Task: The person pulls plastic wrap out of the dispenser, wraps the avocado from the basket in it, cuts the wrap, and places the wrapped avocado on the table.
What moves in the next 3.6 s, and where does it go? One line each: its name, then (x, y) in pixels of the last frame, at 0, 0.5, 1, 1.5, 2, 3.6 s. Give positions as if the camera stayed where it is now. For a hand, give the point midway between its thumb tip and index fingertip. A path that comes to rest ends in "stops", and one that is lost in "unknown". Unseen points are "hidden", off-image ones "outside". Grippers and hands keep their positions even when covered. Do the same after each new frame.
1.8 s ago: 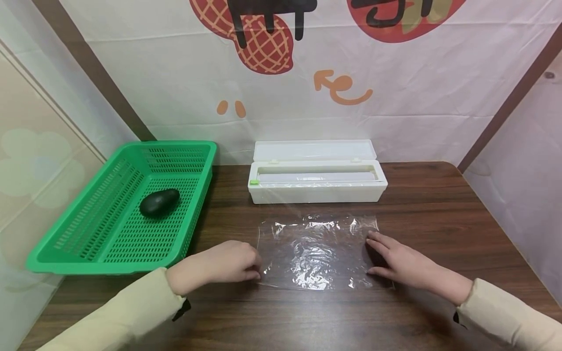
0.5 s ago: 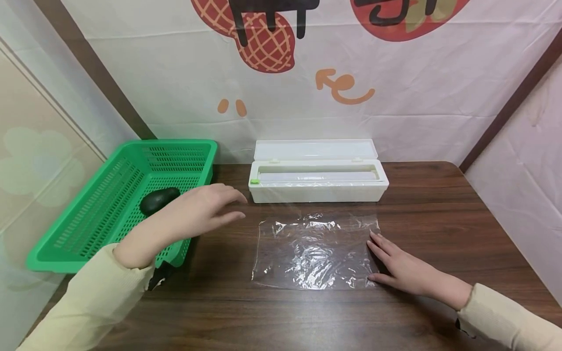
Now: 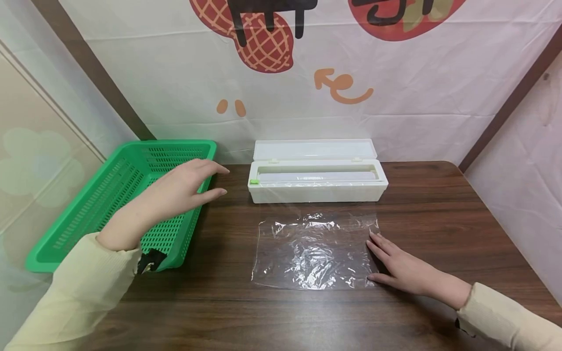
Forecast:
left hand: (215, 184) (196, 165) (185, 160) (175, 160) (168, 164) (161, 195)

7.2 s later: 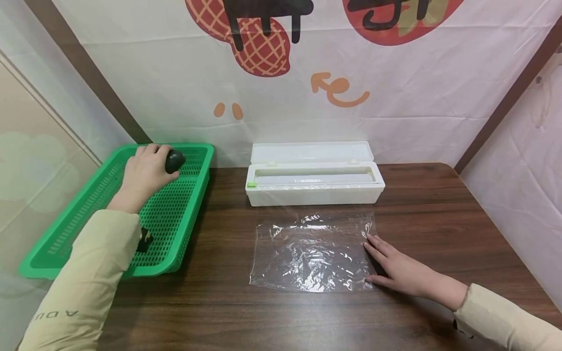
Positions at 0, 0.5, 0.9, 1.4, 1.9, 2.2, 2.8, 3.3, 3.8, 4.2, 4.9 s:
dark green avocado: (168, 162) (177, 157) (184, 155) (195, 152) (206, 148) (213, 148) (233, 150) (253, 154) (271, 162) (283, 172) (301, 191)
left hand: (163, 161) (173, 157) (179, 154) (189, 150) (200, 146) (208, 147) (226, 148) (246, 154) (263, 161) (274, 170) (291, 192)

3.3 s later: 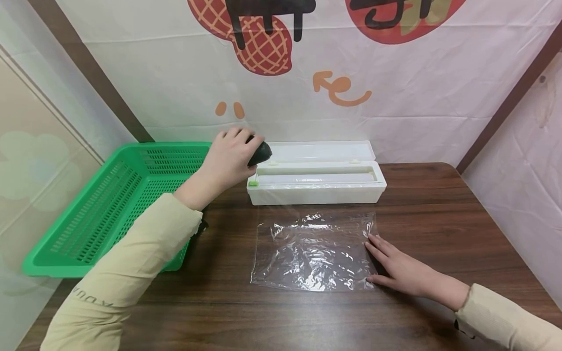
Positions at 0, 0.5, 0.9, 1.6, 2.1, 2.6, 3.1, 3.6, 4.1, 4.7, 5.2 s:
dark green avocado: (255, 153) (273, 161) (284, 171) (302, 190) (310, 205) (317, 220) (322, 234) (323, 244) stops
left hand: (247, 153) (264, 160) (275, 168) (293, 191) (302, 207) (311, 222) (314, 236) (316, 247) stops

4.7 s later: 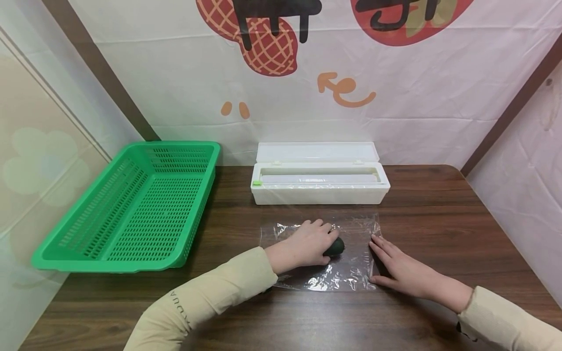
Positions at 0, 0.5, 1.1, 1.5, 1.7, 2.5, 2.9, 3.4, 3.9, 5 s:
clear plastic wrap sheet: (320, 268) (320, 268) (320, 268) (320, 268) (320, 268) (320, 268) (320, 268) (317, 255) (317, 254) (320, 242)
left hand: (322, 247) (321, 247) (319, 245) (319, 244) (313, 242) (272, 261) (262, 280) (256, 285) (254, 283) (253, 261)
right hand: (357, 259) (358, 260) (360, 257) (362, 254) (362, 253) (364, 277) (370, 286) (374, 287) (373, 285) (371, 260)

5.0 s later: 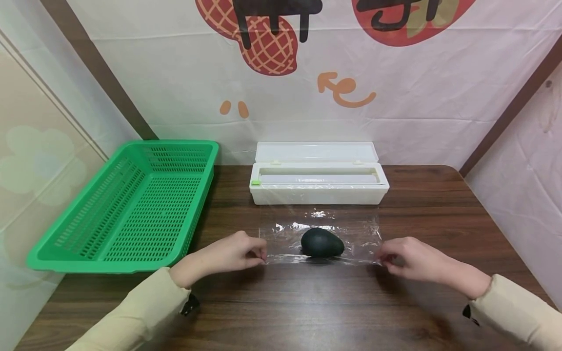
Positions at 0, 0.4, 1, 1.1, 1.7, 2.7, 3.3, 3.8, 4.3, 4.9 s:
left hand: (252, 262) (253, 254) (256, 238) (256, 235) (259, 225) (260, 230) (265, 233) (262, 240) (256, 234) (276, 229)
right hand: (370, 262) (369, 253) (365, 240) (364, 238) (363, 230) (362, 235) (358, 236) (355, 242) (360, 237) (346, 229)

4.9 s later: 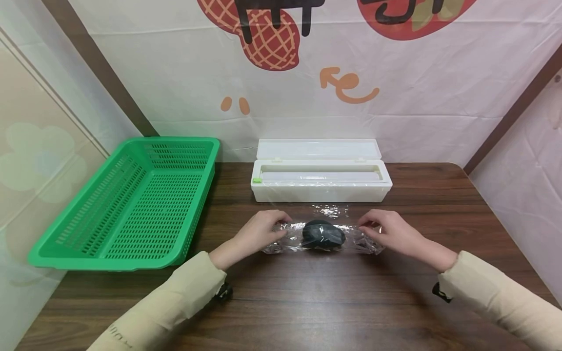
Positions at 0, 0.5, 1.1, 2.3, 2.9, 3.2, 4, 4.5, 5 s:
clear plastic wrap sheet: (322, 233) (322, 231) (322, 230) (322, 230) (321, 226) (322, 226) (323, 224) stops
left hand: (278, 226) (301, 230) (305, 231) (305, 235) (304, 230) (303, 229) (305, 222) (308, 230) (308, 227)
right hand: (348, 227) (329, 229) (319, 234) (318, 235) (320, 225) (317, 226) (314, 231) stops

